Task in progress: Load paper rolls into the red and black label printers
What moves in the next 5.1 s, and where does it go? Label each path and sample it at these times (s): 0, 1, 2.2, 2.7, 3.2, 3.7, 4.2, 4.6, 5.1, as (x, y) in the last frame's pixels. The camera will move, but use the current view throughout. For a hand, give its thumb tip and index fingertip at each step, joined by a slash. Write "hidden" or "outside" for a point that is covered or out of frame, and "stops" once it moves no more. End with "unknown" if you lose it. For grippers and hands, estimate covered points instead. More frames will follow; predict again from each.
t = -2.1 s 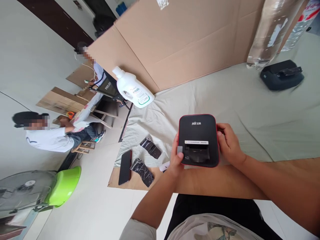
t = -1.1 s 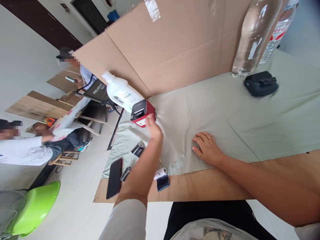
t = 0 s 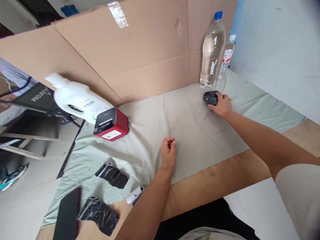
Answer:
small black label printer: (212, 99) (176, 146) (181, 152) (179, 159) (180, 155) (182, 155) (181, 154) (180, 156) (180, 156)
paper roll with black strip: hidden hidden (180, 165) (180, 165) (180, 165) (183, 161) (184, 161) (118, 211) (126, 180)
left hand: (175, 140)/(174, 139) (166, 136)/(169, 130) unknown
right hand: (206, 105)/(215, 94) (175, 149)/(181, 124) (187, 130)/(189, 137) (181, 139)/(177, 138) (182, 134)/(183, 133) (181, 132)/(182, 135) (181, 132)/(183, 136) stops

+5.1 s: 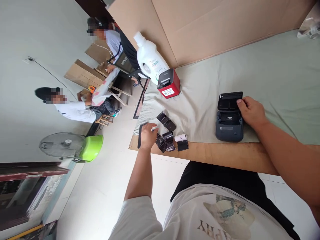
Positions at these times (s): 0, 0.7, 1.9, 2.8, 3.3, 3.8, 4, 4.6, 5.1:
small black label printer: (230, 119) (226, 120) (227, 120) (228, 125) (228, 124) (220, 116) (217, 112) (319, 57) outside
paper roll with black strip: (160, 142) (178, 150) (233, 122) (240, 131) (240, 131) hidden hidden hidden hidden
left hand: (158, 130)/(158, 127) (174, 150)/(179, 136) (233, 118)/(229, 116) (220, 115)/(217, 112) (223, 118)/(217, 108) (215, 112)/(209, 104) (210, 108)/(207, 105) (225, 120)/(226, 122) (228, 128)/(231, 126)
right hand: (236, 99)/(238, 106) (235, 99)/(234, 105) (235, 100)/(232, 105) (233, 107)/(239, 115) (227, 124)/(228, 112) (225, 112)/(225, 104) (225, 115)/(223, 104) outside (301, 70)/(313, 62)

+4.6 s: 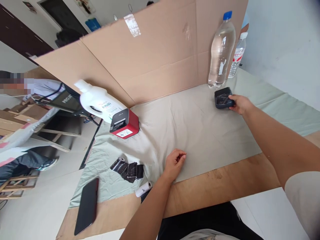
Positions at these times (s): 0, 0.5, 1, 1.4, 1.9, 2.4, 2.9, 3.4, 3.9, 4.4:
red and black label printer: (125, 123) (125, 123) (121, 124) (129, 124) (183, 135) (181, 142) (179, 142) (178, 140) (182, 142) (182, 144)
left hand: (185, 155)/(186, 155) (190, 161)/(192, 157) (140, 122)/(135, 120) (135, 122)/(123, 120) (198, 153)/(183, 136) (189, 162)/(179, 149) (168, 154)/(161, 137) (167, 151)/(164, 137) (180, 142)/(182, 138) (179, 144)/(179, 135)
right hand: (228, 97)/(227, 97) (218, 108)/(221, 103) (186, 137)/(185, 135) (185, 138)/(184, 138) unknown

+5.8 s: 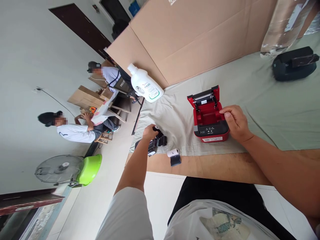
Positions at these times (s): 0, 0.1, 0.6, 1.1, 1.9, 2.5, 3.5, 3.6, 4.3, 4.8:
red and black label printer: (210, 119) (209, 119) (208, 119) (210, 118) (209, 119) (210, 120) (210, 121) (209, 120) (156, 103) (155, 103)
paper roll with black strip: (152, 127) (151, 127) (179, 133) (208, 121) (209, 122) hidden hidden hidden hidden hidden
left hand: (157, 133)/(156, 127) (153, 129)/(152, 124) (177, 140)/(181, 125) (206, 121)/(213, 114) (208, 111)/(211, 110) (196, 131)/(199, 119) unknown
right hand: (227, 113)/(219, 114) (226, 113)/(219, 114) (225, 113)/(220, 114) (222, 115)/(220, 113) (228, 111)/(222, 112) (220, 127)/(217, 111) (227, 109)/(221, 113) (226, 109)/(220, 113) (206, 126)/(205, 122) (206, 128)/(203, 125)

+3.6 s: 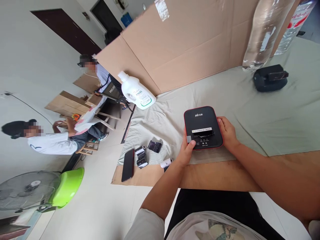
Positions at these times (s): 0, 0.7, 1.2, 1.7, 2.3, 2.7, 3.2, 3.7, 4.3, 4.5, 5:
red and black label printer: (202, 128) (149, 110) stops
small black label printer: (270, 78) (270, 78) (270, 78) (270, 78) (266, 75) (205, 127) (198, 135) (201, 134) (201, 134) (201, 134) (204, 135)
right hand: (218, 118)/(212, 120) (200, 134)/(198, 130) (199, 135)/(197, 132) (225, 122)/(228, 113) (252, 82)/(281, 77) (206, 143)/(217, 116) (193, 139)/(201, 117) (196, 139)/(205, 116) (197, 141)/(207, 114) (198, 139)/(206, 114) (209, 120)/(211, 120)

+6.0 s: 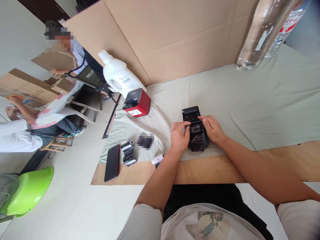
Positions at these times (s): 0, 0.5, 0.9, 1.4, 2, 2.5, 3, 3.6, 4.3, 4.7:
paper roll with black strip: (197, 136) (200, 133) (200, 135) (194, 131) (144, 158) (152, 162) stops
white paper roll with dark end: (158, 160) (158, 160) (158, 160) (158, 160) (158, 160) (192, 141) (196, 127) (196, 129) stops
left hand: (188, 126)/(192, 123) (194, 132)/(197, 128) (194, 131)/(196, 129) (187, 134)/(191, 126) (147, 157)/(151, 149) (194, 146)/(194, 137) (197, 131)/(197, 127) (196, 130)/(198, 128) (193, 134)/(195, 127) (193, 129)/(193, 130)
right hand: (204, 119)/(197, 118) (206, 117)/(198, 119) (205, 118)/(198, 121) (203, 120)/(197, 121) (201, 120)/(198, 121) (202, 119)/(197, 121) (201, 119)/(197, 121) (201, 119)/(198, 121) (202, 127)/(198, 126) (200, 135)/(199, 136)

